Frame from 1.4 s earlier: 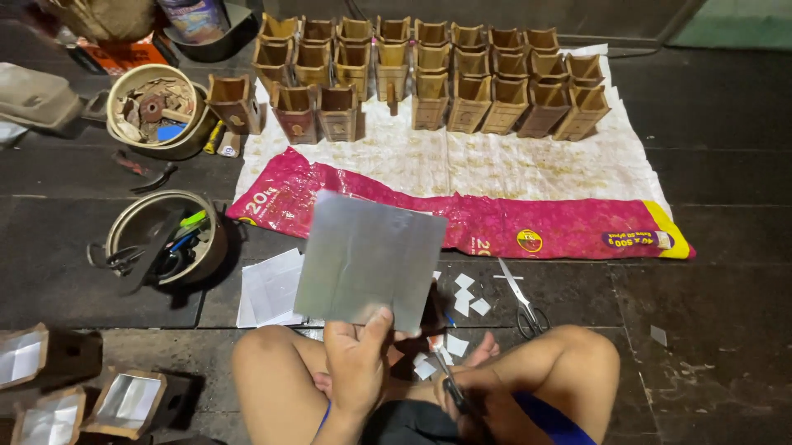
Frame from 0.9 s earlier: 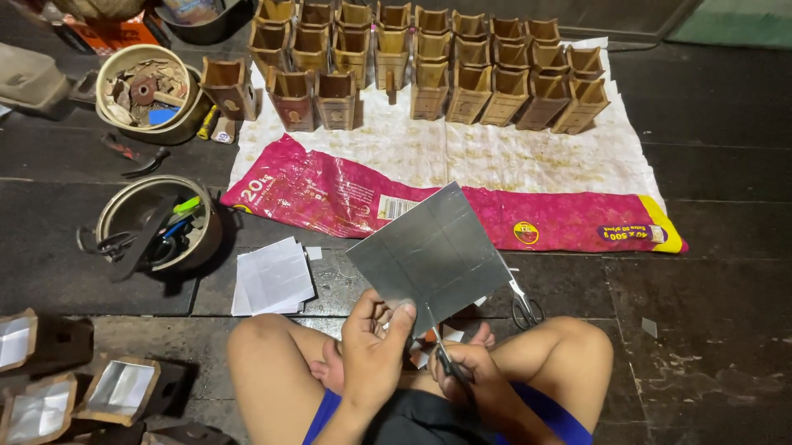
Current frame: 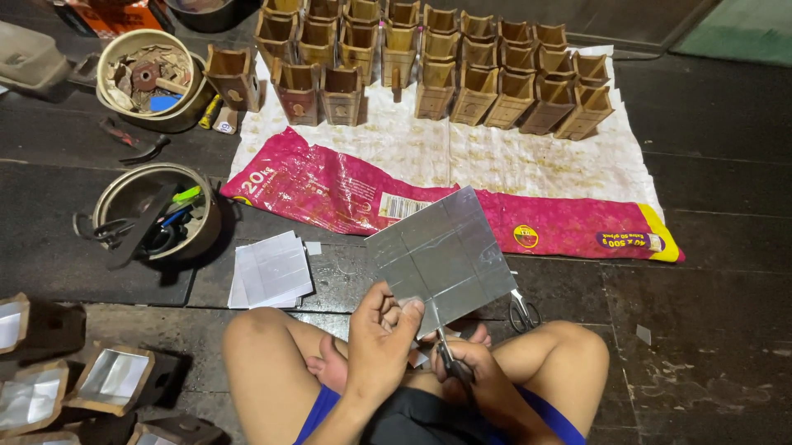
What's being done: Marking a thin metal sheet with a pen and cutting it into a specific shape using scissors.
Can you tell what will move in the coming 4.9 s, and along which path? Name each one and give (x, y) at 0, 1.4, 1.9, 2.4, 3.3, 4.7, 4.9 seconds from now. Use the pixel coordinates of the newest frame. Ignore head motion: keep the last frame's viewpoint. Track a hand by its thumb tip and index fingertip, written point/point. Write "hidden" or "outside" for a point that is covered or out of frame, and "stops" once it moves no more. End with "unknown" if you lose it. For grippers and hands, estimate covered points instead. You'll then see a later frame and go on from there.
thin silver metal sheet: (439, 262) (443, 263) (446, 265) (441, 261) (436, 260) (391, 256) (399, 260)
left hand: (417, 310)/(415, 293) (423, 317)/(418, 301) (426, 318)/(422, 306) (423, 318)/(417, 304) (418, 316)/(412, 304) (384, 293)/(376, 278) (392, 296)/(381, 283)
right hand: (438, 383)/(446, 384) (446, 380)/(464, 393) (443, 372)/(462, 391) (441, 374)/(453, 390) (443, 377)/(450, 383) (441, 394)/(447, 395) (439, 378)/(444, 383)

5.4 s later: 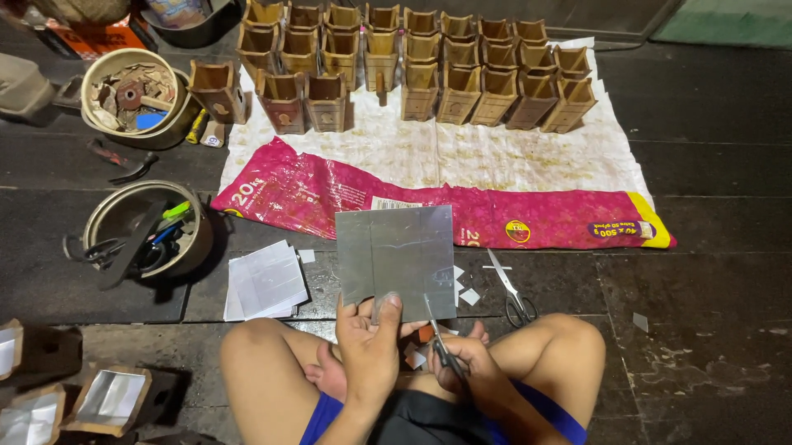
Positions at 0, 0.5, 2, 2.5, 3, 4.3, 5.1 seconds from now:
thin silver metal sheet: (396, 262) (396, 262) (400, 265) (401, 265) (397, 258) (439, 259) (440, 254)
left hand: (393, 302)/(377, 283) (397, 304)/(378, 278) (403, 306)/(384, 281) (402, 308)/(381, 283) (403, 310)/(389, 295) (409, 310)/(403, 280) (410, 310)/(405, 291)

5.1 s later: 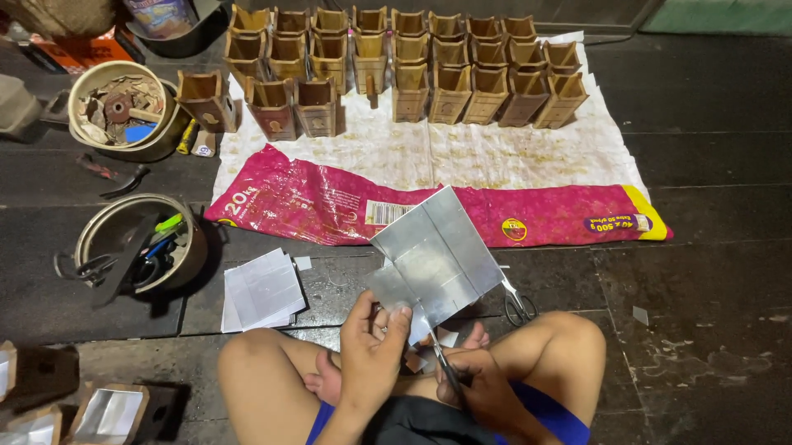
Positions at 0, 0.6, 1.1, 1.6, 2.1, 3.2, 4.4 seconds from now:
thin silver metal sheet: (436, 258) (435, 262) (432, 260) (428, 269) (444, 280) (406, 265) (408, 266)
black-handled scissors: (439, 354) (441, 352) (440, 353) (509, 322) (512, 313) (442, 343) (445, 342)
left hand: (407, 316)/(401, 297) (414, 322)/(406, 302) (413, 322)/(406, 303) (395, 309)/(392, 291) (423, 341)/(400, 294) (406, 308)/(401, 311) (410, 309)/(403, 314)
right hand: (432, 390)/(448, 394) (434, 383)/(448, 391) (432, 387)/(445, 393) (472, 345)/(471, 346) (472, 327)/(466, 302) (437, 378)/(440, 374) (437, 373)/(445, 380)

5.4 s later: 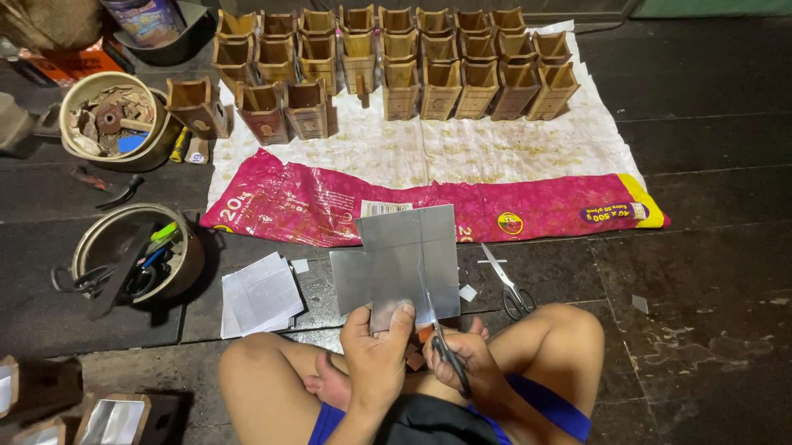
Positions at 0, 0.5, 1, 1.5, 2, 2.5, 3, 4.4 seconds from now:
thin silver metal sheet: (400, 266) (398, 265) (370, 262) (397, 267) (421, 269) stops
black-handled scissors: (439, 340) (439, 339) (431, 350) (433, 358) (431, 348) (432, 344) stops
left hand: (406, 311)/(398, 314) (404, 312)/(399, 312) (383, 310)/(357, 300) (387, 312)/(366, 281) (391, 306)/(387, 289) (401, 310)/(390, 288) (400, 310)/(388, 289) (406, 312)/(396, 291)
right hand: (432, 368)/(439, 373) (431, 373)/(441, 377) (431, 377)/(442, 387) (430, 394)/(440, 389) (432, 383)/(438, 382) (430, 378)/(434, 378) stops

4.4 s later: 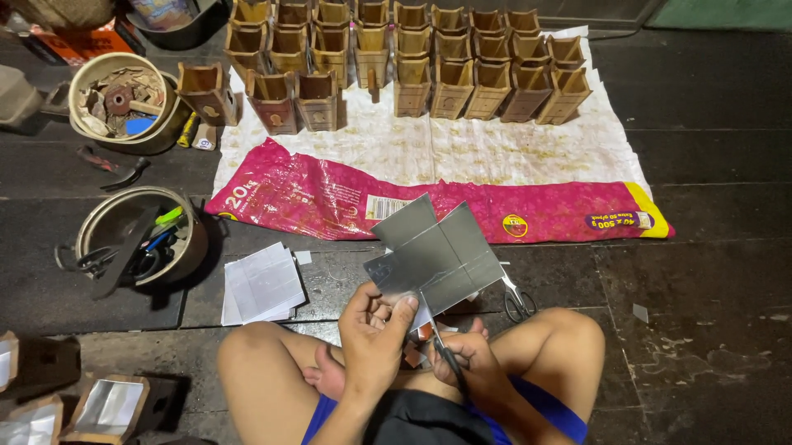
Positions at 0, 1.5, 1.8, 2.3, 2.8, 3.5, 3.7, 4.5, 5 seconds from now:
thin silver metal sheet: (428, 261) (428, 263) (423, 261) (428, 273) (385, 261) (392, 266) stops
black-handled scissors: (439, 342) (441, 344) (440, 345) (503, 307) (458, 339) (439, 334) stops
left hand: (412, 307)/(402, 286) (412, 308)/(402, 291) (407, 306)/(398, 294) (397, 303)/(392, 285) (394, 299)/(388, 293) (403, 302)/(401, 299) stops
right hand: (431, 369)/(435, 371) (434, 370)/(441, 376) (431, 371)/(435, 372) (471, 322)/(470, 297) (444, 359)/(459, 369) (434, 356)/(440, 372) (432, 358)/(438, 370) stops

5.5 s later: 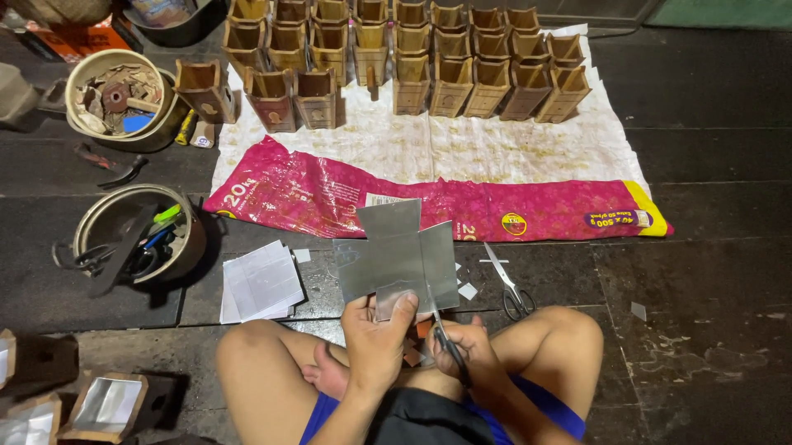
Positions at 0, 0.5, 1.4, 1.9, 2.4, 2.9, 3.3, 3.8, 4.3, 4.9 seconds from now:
thin silver metal sheet: (395, 262) (395, 261) (392, 259) (376, 257) (423, 265) (417, 249) (416, 242) (425, 247) stops
black-handled scissors: (442, 333) (442, 331) (444, 331) (434, 341) (486, 302) (446, 350) (438, 345) (436, 333) stops
left hand: (410, 301)/(409, 298) (412, 300)/(411, 297) (413, 309)/(397, 297) (396, 302)/(375, 288) (401, 308)/(393, 282) (392, 290)/(386, 260) (396, 292)/(393, 269) (403, 298)/(400, 276) stops
right hand: (434, 351)/(442, 363) (439, 356)/(441, 360) (438, 354)/(449, 364) (434, 365)/(442, 376) (452, 320)/(445, 305) (440, 382)/(446, 381) (431, 371)/(439, 384) (435, 348)/(435, 368) (424, 358)/(440, 366) (426, 361)/(444, 371)

